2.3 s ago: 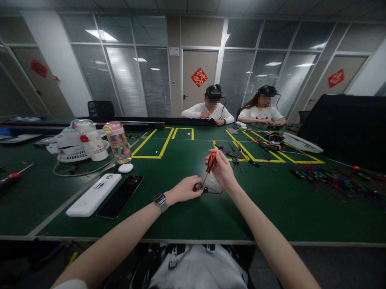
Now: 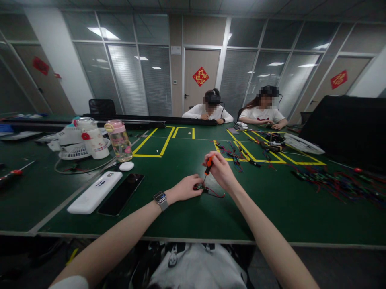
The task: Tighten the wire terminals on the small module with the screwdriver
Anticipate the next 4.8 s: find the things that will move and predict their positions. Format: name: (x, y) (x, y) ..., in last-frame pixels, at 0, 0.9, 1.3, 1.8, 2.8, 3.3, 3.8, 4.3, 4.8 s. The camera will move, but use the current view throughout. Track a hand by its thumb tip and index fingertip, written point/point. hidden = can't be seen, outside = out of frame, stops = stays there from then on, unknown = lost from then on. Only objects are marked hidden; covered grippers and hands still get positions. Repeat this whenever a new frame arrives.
left hand: (203, 191)/(205, 189) (203, 191)/(204, 189) (203, 191)/(204, 189) (202, 191)/(204, 189) (202, 191)/(196, 188) (202, 191)/(196, 188) (200, 190)/(201, 188) stops

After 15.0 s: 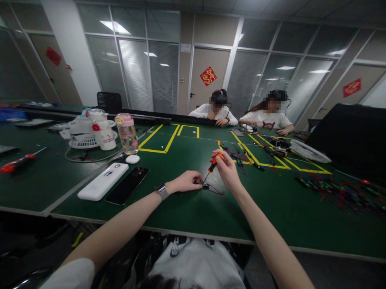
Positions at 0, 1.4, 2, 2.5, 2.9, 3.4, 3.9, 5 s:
orange and black screwdriver: (212, 167) (212, 166) (211, 167) (210, 165) (215, 161) (219, 166) (210, 179) (211, 176)
right hand: (217, 157)/(215, 153) (219, 155)/(218, 153) (220, 154)/(215, 150) (213, 158)/(213, 149) (221, 155)/(221, 144) (206, 164)/(208, 165) (204, 184)/(204, 184) (206, 179)/(206, 180)

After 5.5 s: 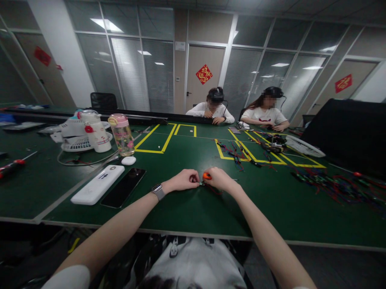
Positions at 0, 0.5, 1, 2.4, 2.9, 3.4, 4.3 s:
orange and black screwdriver: (209, 176) (215, 168) (208, 176) (275, 194) (307, 179) (300, 172) (299, 168)
small black module with red and black wires: (202, 184) (202, 183) (202, 182) (262, 195) (296, 179) (290, 173) (292, 173)
left hand: (200, 186)/(198, 184) (202, 179)/(200, 181) (202, 180)/(201, 179) (199, 173)/(200, 173) stops
right hand: (206, 179)/(206, 182) (208, 170)/(210, 172) (202, 186)/(202, 179) (268, 200)/(270, 195) (295, 183)/(305, 184) (290, 175)/(299, 176) (290, 166)/(300, 171)

